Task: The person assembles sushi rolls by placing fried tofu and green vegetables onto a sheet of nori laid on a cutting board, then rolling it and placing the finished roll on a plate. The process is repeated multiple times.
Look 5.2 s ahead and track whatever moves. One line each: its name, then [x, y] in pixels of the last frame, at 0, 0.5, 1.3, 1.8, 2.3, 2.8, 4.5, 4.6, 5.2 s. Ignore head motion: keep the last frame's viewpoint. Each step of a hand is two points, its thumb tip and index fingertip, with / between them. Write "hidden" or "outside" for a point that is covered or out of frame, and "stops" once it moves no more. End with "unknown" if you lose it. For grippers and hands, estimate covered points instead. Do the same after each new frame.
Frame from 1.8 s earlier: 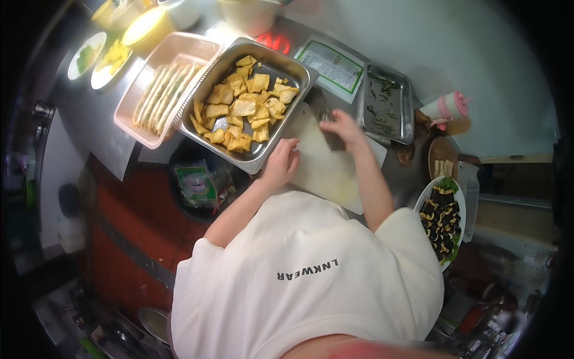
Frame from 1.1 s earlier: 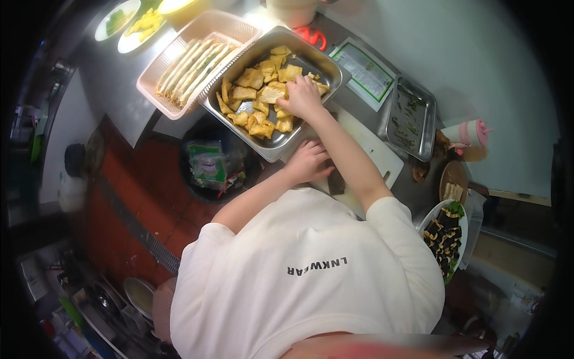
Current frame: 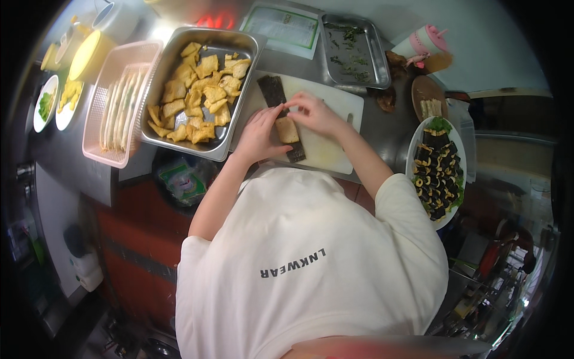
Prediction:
left hand: [289, 146]/[283, 106] [285, 142]/[278, 117] [284, 141]/[276, 118] [282, 138]/[275, 119] [282, 138]/[275, 122] [282, 139]/[274, 119] [285, 138]/[287, 132] stops
right hand: [292, 113]/[289, 108] [339, 65]/[345, 64] [336, 66]/[335, 57] [339, 44]/[342, 42] [333, 35]/[336, 36] [333, 35]/[335, 35] [301, 136]/[298, 130] [303, 138]/[300, 131] [305, 155]/[301, 148]

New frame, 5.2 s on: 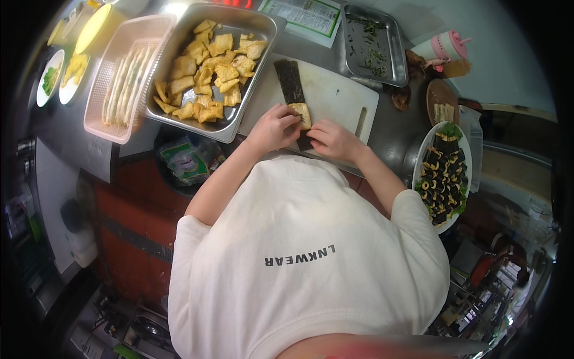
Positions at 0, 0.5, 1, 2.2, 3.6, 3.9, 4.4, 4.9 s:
dark nori strip: [294, 99] [293, 94] [291, 93] [293, 86] [294, 81] [294, 77] [293, 70] [294, 67]
fried tofu piece: [300, 115] [298, 109] [297, 107] [295, 101] hidden hidden hidden [285, 67]
left hand: [297, 129]/[299, 121] [300, 127]/[299, 120] [297, 121]/[298, 114] [294, 110]/[294, 98] [293, 95]/[294, 85] [288, 89]/[291, 82] [282, 82]/[290, 71] [294, 102]/[294, 95]
right hand: [314, 144]/[311, 136] [307, 123]/[305, 116] [306, 120]/[305, 113] [305, 110]/[301, 100] [303, 94]/[299, 85] [301, 92]/[297, 83] [301, 82]/[298, 73] [295, 75]/[295, 63]

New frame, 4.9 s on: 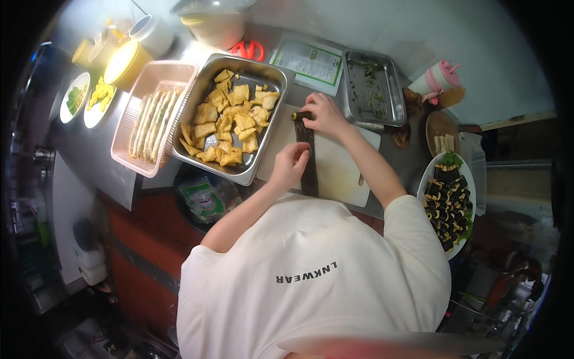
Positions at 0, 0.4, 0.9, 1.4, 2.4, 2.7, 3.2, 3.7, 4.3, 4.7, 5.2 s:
dark nori strip: [303, 116] [307, 137] [378, 166] [466, 215] hidden hidden hidden hidden hidden hidden hidden
dark nori strip: [308, 154] [308, 154] [316, 160] [319, 154] [313, 145] [320, 143] [312, 147] [306, 148] [299, 140] stops
fried tofu piece: [295, 116] [326, 135] [370, 164] hidden hidden hidden hidden hidden hidden hidden hidden
left hand: [305, 148]/[304, 142] [298, 135]/[300, 135] [319, 155]/[317, 138] [307, 159]/[311, 152] [308, 170]/[311, 152] [304, 172]/[302, 158] [305, 172]/[301, 150] [302, 175]/[304, 147] [313, 171]/[304, 148] stops
right hand: [305, 123]/[304, 112] [307, 146]/[307, 135] [376, 172]/[377, 163] [465, 213]/[467, 210] [319, 173]/[321, 156] [321, 165]/[322, 150] [314, 164]/[313, 146] [310, 170]/[309, 150] [251, 124]/[246, 116] [213, 133]/[212, 124] [209, 124]/[210, 119]

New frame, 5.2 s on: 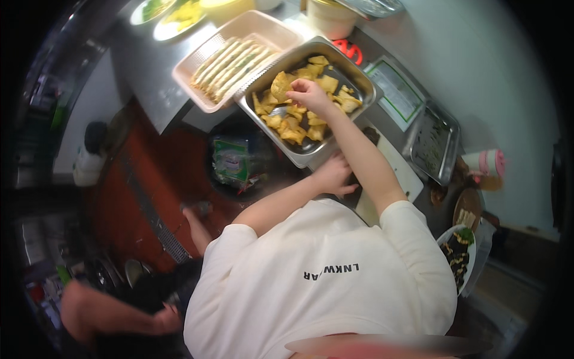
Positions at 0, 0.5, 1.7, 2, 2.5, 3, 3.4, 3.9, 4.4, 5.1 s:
dark nori strip: [370, 137] [370, 137] [370, 137] [370, 137] [370, 137] [378, 162] [379, 164] [380, 163] [378, 159] [377, 155]
fried tofu piece: [283, 86] [362, 174] [359, 177] [359, 177] [358, 176] [360, 176] [359, 176] [360, 173] [361, 170] [360, 166]
pinch of green vegetables: hidden hidden [433, 155] [394, 159] [357, 174] hidden hidden hidden hidden hidden
left hand: [357, 187]/[363, 164] [351, 193]/[358, 161] [352, 188]/[358, 159] [352, 189]/[359, 159] [351, 177]/[356, 173] [350, 184]/[354, 176] [347, 186]/[354, 175] [352, 186]/[354, 176] [354, 176]/[353, 174] [358, 173]/[359, 165]
right hand: [289, 94]/[290, 90] [372, 175]/[368, 171] [435, 153]/[437, 152] [396, 162]/[397, 159] [359, 180]/[360, 173] [353, 207]/[354, 200] [352, 206]/[354, 203] [363, 188]/[366, 186] [357, 189]/[361, 181] [360, 182]/[364, 172]

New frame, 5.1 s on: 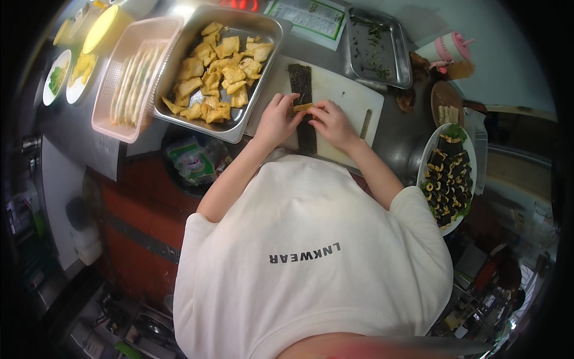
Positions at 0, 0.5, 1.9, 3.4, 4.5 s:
dark nori strip: [301, 92] [301, 90] [304, 79] [329, 114] [452, 218]
fried tofu piece: [303, 108] hidden hidden [326, 118] hidden
left hand: [303, 115]/[301, 107] [301, 113]/[299, 103] [296, 90]/[299, 80] [314, 112]/[328, 100] [293, 109]/[296, 99]
right hand: [312, 123]/[310, 111] [310, 116]/[308, 105] [310, 93]/[306, 84] [325, 105]/[322, 99] [459, 213]/[462, 216]

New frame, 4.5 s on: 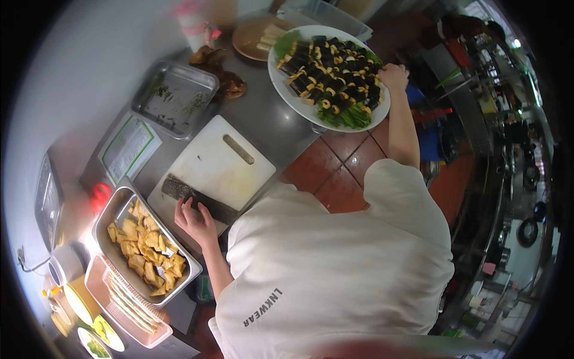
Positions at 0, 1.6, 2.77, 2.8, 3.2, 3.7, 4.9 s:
fried tofu piece: [136, 264] [136, 264] [155, 272] [155, 271] [143, 256] [205, 187] [210, 197]
left hand: [198, 205]/[190, 199] [215, 198]/[196, 192] [215, 198]/[193, 192] [215, 197]/[194, 191] [215, 196]/[198, 190] [224, 203]/[187, 195] [223, 205]/[184, 201]
right hand: [379, 67]/[384, 65] [151, 258]/[146, 260] [158, 264]/[154, 268] [158, 264]/[154, 268] [141, 253]/[142, 252] [208, 179]/[207, 179] [190, 101]/[189, 97]

